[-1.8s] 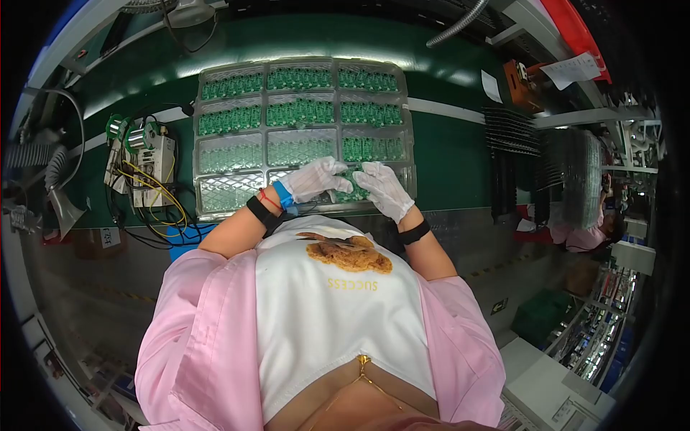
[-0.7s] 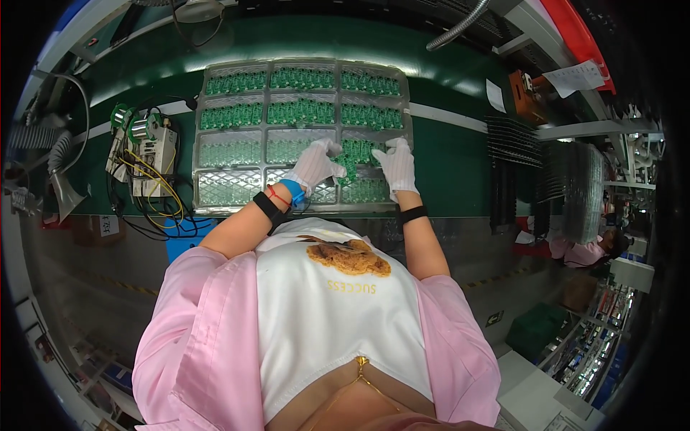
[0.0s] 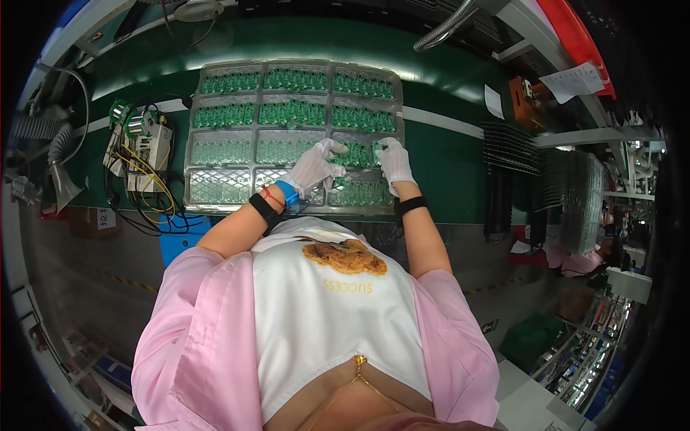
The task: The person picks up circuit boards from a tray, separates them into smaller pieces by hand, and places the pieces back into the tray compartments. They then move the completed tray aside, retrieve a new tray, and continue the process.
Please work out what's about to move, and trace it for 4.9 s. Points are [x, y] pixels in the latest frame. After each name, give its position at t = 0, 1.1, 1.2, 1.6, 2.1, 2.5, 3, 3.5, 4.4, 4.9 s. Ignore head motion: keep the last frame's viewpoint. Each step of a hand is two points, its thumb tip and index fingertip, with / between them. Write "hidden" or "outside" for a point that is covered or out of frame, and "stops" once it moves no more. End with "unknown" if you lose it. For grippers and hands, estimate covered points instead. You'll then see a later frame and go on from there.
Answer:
green circuit board panel: hidden hidden hidden hidden [512, 166] [487, 167] [402, 146] [411, 159] [332, 140] [384, 146]
left hand: [345, 168]/[341, 163] [299, 152]/[300, 138] [299, 151]/[300, 141] [341, 173]/[337, 166] [353, 173]/[347, 165] [401, 156]/[401, 148] [381, 143]/[382, 135] [408, 162]/[411, 151] [317, 133]/[333, 128] [339, 190]/[342, 171]
right hand: [375, 152]/[379, 151] [455, 161]/[458, 163] [497, 173]/[498, 175] [516, 164]/[509, 166] [514, 167]/[509, 168] [493, 194]/[504, 181] [445, 170]/[421, 160] [433, 167]/[413, 174] [445, 163]/[444, 176] [397, 167]/[409, 164]

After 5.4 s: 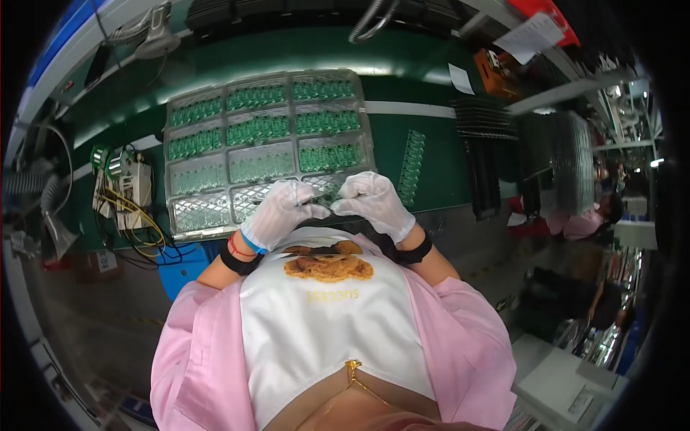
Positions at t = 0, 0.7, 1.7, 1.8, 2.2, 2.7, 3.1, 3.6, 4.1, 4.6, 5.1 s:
green circuit board panel: [323, 200] [270, 185] [226, 206] [194, 202] [199, 186] [203, 183] [203, 184] [205, 186] [197, 199] [203, 219] [210, 222]
left hand: [321, 214]/[316, 198] [267, 167]/[265, 159] [217, 201]/[215, 197] [194, 188]/[193, 184] [198, 187]/[194, 173] [198, 187]/[192, 175] [201, 190]/[193, 177] [200, 190]/[195, 180] [191, 189]/[196, 188] [213, 179]/[214, 170] [219, 187]/[225, 181]
right hand: [338, 210]/[342, 203] [362, 150]/[370, 150] [240, 172]/[241, 169] [245, 163]/[246, 162] [240, 170]/[251, 163] [242, 169]/[250, 164] [252, 167]/[261, 161] [257, 168]/[265, 159] [237, 165]/[244, 143] [219, 118]/[240, 111] [205, 130]/[210, 127]

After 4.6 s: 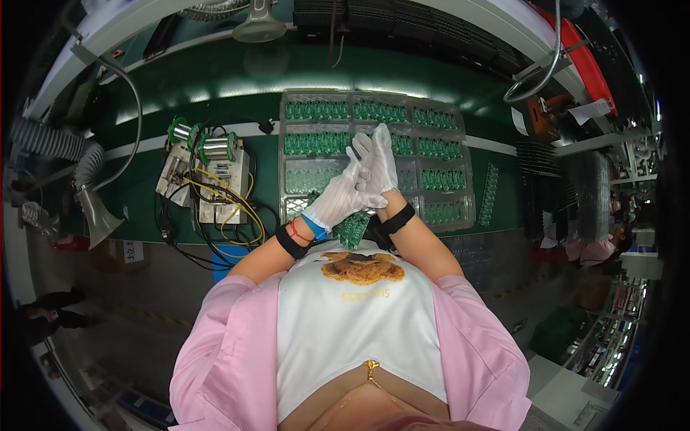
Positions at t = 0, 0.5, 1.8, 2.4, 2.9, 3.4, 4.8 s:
green circuit board panel: [353, 227] [346, 231] [358, 211] [356, 199] [359, 203] [353, 202] [352, 210]
left hand: [379, 189]/[367, 180] [367, 197]/[370, 193] [351, 213]/[354, 210] [362, 204]/[358, 190] [359, 207]/[361, 198] [353, 208]/[352, 196] [358, 220]/[357, 216]
right hand: [379, 130]/[381, 127] [354, 137]/[348, 135] [368, 212]/[369, 203] [375, 179]/[381, 176] [367, 202]/[373, 200] [377, 178]/[386, 178] [386, 197]/[383, 203]

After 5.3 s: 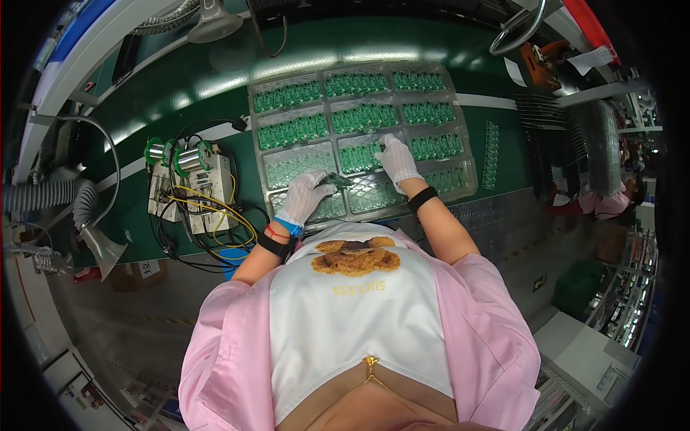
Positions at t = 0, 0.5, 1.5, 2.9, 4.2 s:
green circuit board panel: [335, 181] [341, 178] [345, 171] [358, 192] [287, 196]
left hand: [332, 189]/[328, 175] [340, 189]/[330, 178] [343, 186]/[343, 159] [345, 198]/[356, 193] [286, 190]/[282, 183]
right hand: [378, 153]/[384, 140] [357, 171]/[368, 163] [365, 169]/[368, 160] [364, 190]/[372, 188] [284, 196]/[298, 194]

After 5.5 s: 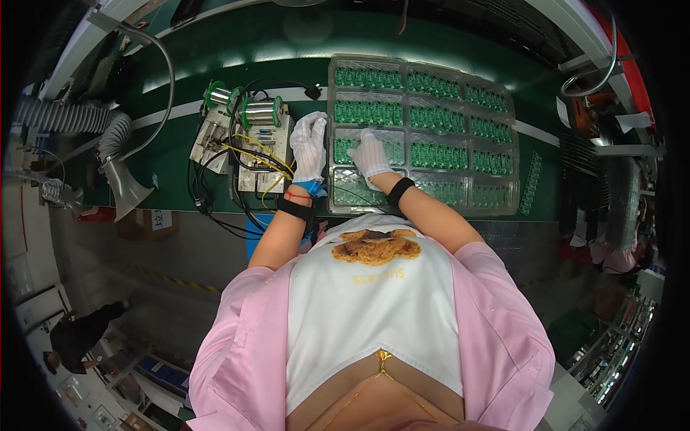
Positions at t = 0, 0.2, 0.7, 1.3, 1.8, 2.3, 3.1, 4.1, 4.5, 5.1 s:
long green circuit board strip: [530, 183] [530, 183] [530, 183] [530, 183] [527, 181] [412, 173] [377, 212] [329, 172] [358, 177] [373, 193]
left hand: [325, 123]/[323, 118] [321, 128]/[320, 122] [345, 132]/[322, 106] [421, 131]/[409, 111] [427, 169]/[404, 147] [437, 171]/[434, 147] [392, 225]/[397, 216] [308, 178]/[332, 158] [336, 177]/[360, 166] [368, 206]/[371, 196]
right hand: [349, 150]/[359, 139] [346, 151]/[359, 140] [336, 190]/[343, 182] [512, 179]/[513, 177] [523, 193]/[525, 195] [440, 208]/[448, 185] [398, 174]/[394, 175] [358, 158]/[369, 152] [374, 152]/[382, 146] [380, 195]/[388, 185]

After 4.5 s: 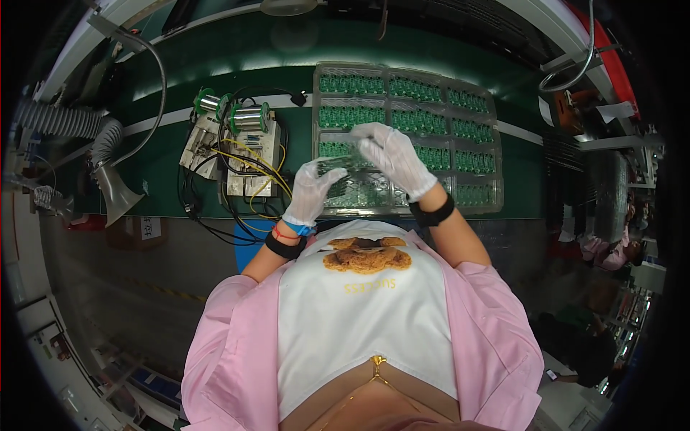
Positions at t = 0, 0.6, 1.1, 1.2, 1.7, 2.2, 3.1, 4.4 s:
long green circuit board strip: [343, 179] [358, 194] [341, 178] [340, 174] [362, 179] [359, 188] [367, 188] [377, 191]
left hand: [321, 180]/[344, 168] [353, 207]/[356, 197] [342, 170]/[340, 161] [335, 171]/[331, 163] [361, 178]/[351, 176] [363, 194]/[363, 179] [361, 198]/[359, 185] [363, 201]/[362, 192]
right hand: [357, 153]/[365, 147] [364, 193]/[371, 184] [355, 148]/[362, 147] [353, 149]/[361, 147] [368, 172]/[377, 164] [367, 152]/[372, 149] [379, 164]/[380, 168] [378, 189]/[381, 180]

